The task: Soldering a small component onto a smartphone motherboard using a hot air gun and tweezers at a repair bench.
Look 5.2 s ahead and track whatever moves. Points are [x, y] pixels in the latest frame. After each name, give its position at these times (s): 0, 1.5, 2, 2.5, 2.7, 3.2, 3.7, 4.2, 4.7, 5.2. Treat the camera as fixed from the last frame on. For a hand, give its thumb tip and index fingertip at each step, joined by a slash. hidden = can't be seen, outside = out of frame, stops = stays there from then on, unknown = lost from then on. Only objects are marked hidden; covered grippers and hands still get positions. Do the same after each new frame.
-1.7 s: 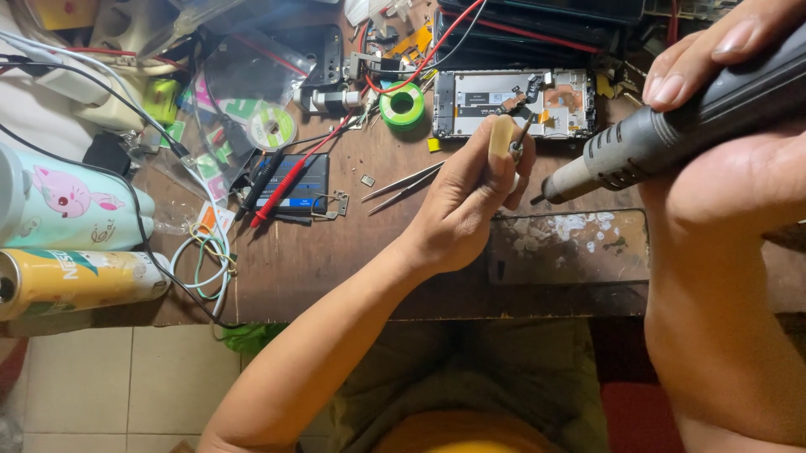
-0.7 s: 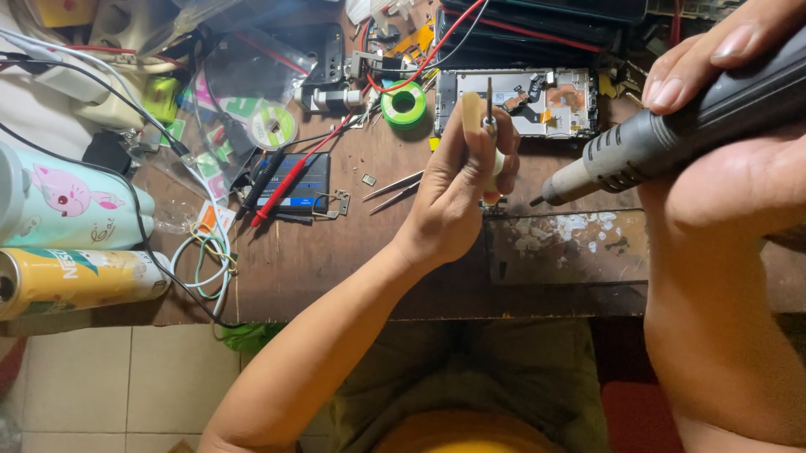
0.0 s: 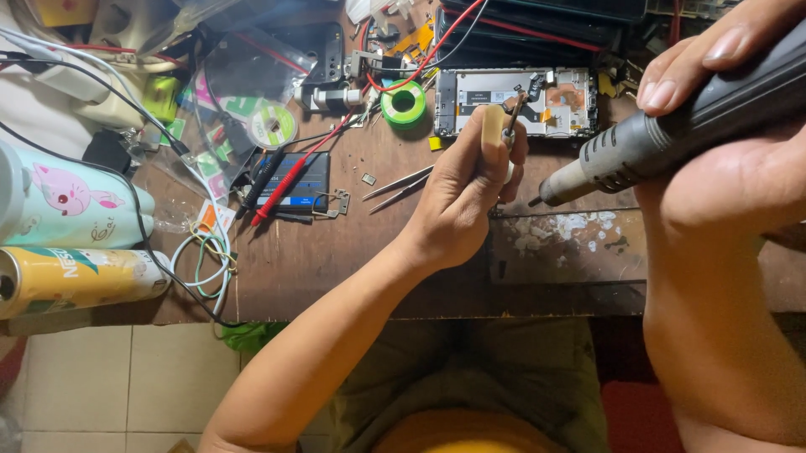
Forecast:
dark grey hot air gun: [684, 127] [691, 125] [685, 128] [659, 108] [633, 109] [625, 123] [649, 84] [667, 50] [648, 68] [656, 68]
green flux syringe: [508, 157] [440, 115] [357, 66] [363, 119] stops
metal tweezers: [413, 181] [413, 181] [413, 181] [413, 181] [413, 181] [413, 181] [413, 181] [452, 159] [435, 154] [398, 92]
left hand: [502, 147]/[525, 152] [415, 91]/[468, 64] [354, 88]/[352, 30] [402, 84]/[374, 35] [538, 146]/[529, 113] [691, 103]/[702, 51] [570, 295]/[555, 278] [434, 166]/[420, 172] [421, 154]/[409, 168] [397, 92]/[393, 92]
right hand: [799, 100]/[730, 68] outside/[734, 70] [788, 102]/[727, 68] [787, 62]/[663, 73] [738, 60]/[650, 74] [718, 87]/[635, 89] [724, 40]/[716, 13] [733, 17]/outside [732, 27]/outside [724, 42]/outside

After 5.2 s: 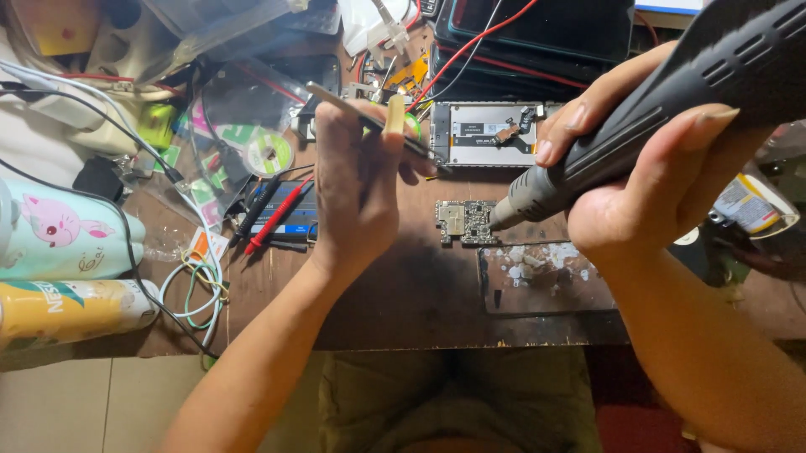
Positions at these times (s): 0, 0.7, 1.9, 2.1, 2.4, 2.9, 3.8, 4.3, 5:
dark grey hot air gun: [642, 122] [650, 134] [628, 133] [637, 133] [634, 140] [637, 133] [640, 129] [638, 129] [648, 126]
metal tweezers: [393, 135] [375, 134] [405, 179] [414, 186] [415, 184] [406, 184] [402, 189] [420, 190] [422, 190]
left hand: [391, 133]/[387, 133] [366, 135]/[354, 134] [419, 188]/[385, 165] [432, 191]/[396, 171] [432, 192]/[395, 164] [426, 190]/[394, 164] [421, 190]/[394, 171] [436, 200]/[402, 175] [439, 196]/[407, 173]
right hand: [705, 106]/[680, 33] [717, 120]/[653, 86] [708, 113]/[675, 75] [702, 103]/[734, 39] [715, 112]/[679, 64] [718, 117]/[734, 64] [716, 106]/[743, 46] [709, 104]/[724, 26] [711, 111]/[757, 39]

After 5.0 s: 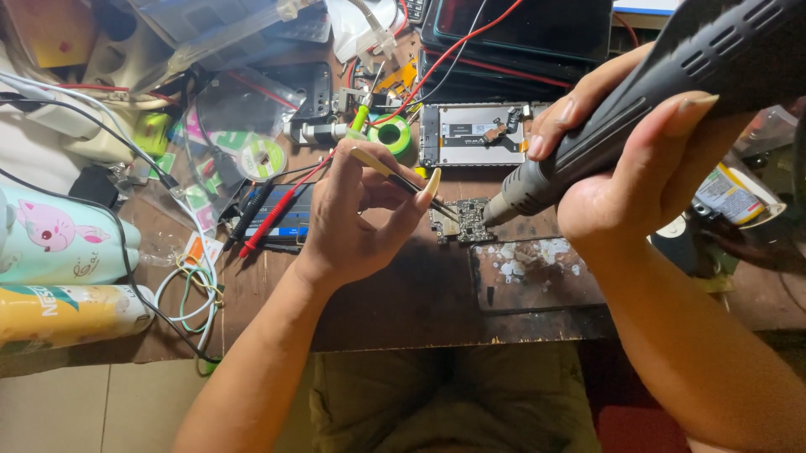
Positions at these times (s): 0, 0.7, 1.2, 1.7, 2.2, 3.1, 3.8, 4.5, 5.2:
right hand: [682, 102]/[718, 31] [675, 101]/[665, 39] [679, 100]/[670, 27] [686, 90]/[686, 22] [684, 92]/[714, 29] [678, 106]/[724, 33] [678, 116]/[603, 79] [681, 108]/[644, 55] [692, 102]/[713, 29]

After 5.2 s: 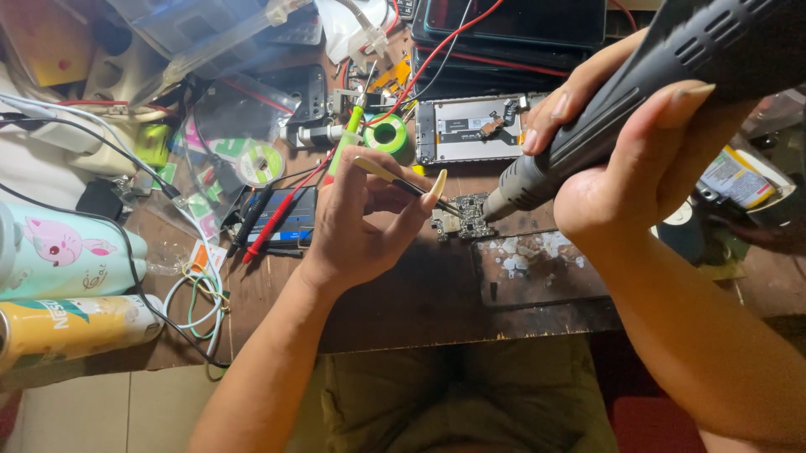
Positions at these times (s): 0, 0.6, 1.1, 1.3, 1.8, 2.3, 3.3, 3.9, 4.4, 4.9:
right hand: [682, 88]/[700, 10] [675, 94]/[706, 16] [677, 90]/[708, 16] [682, 94]/[718, 18] [682, 91]/[705, 15] [677, 81]/[704, 12] [666, 90]/[697, 6] [672, 85]/[708, 16] stops

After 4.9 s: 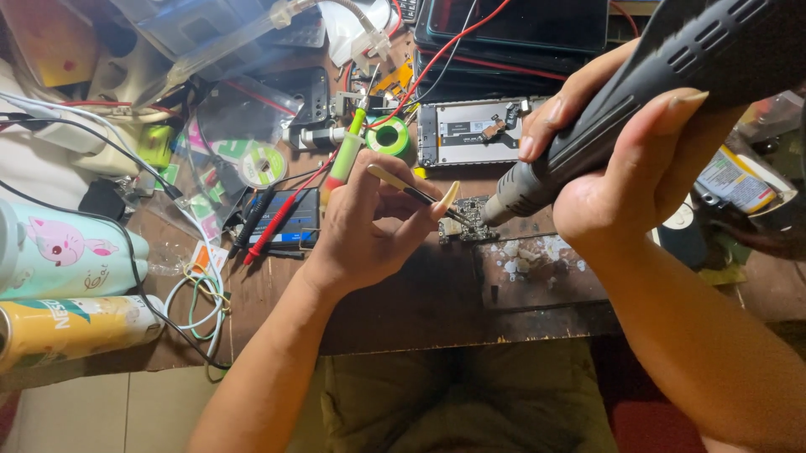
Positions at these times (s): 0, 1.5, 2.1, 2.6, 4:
right hand: [674, 95]/[705, 21] [670, 98]/[699, 21] [682, 95]/[710, 25] [680, 93]/[675, 40] [686, 93]/[731, 27]

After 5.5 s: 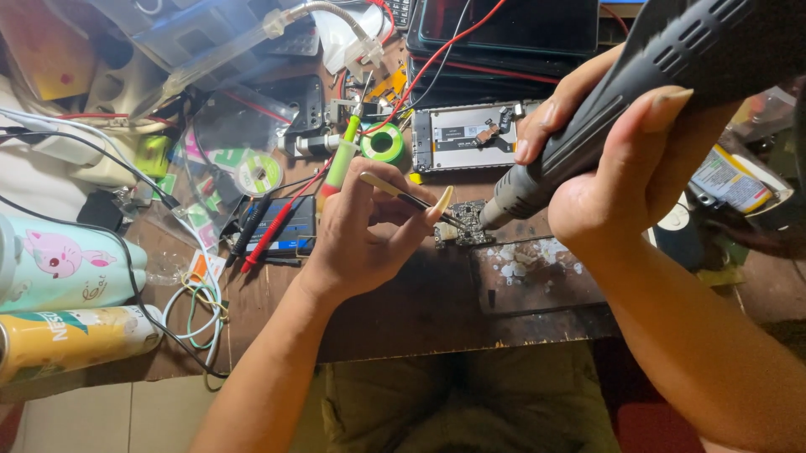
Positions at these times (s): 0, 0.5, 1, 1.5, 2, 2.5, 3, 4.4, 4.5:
right hand: [667, 96]/[695, 28] [667, 96]/[701, 27] [670, 93]/[718, 22] [666, 94]/[713, 25] [664, 93]/[704, 24] [662, 97]/[704, 23] [668, 96]/[719, 29] [663, 93]/[698, 27] [664, 91]/[695, 29]

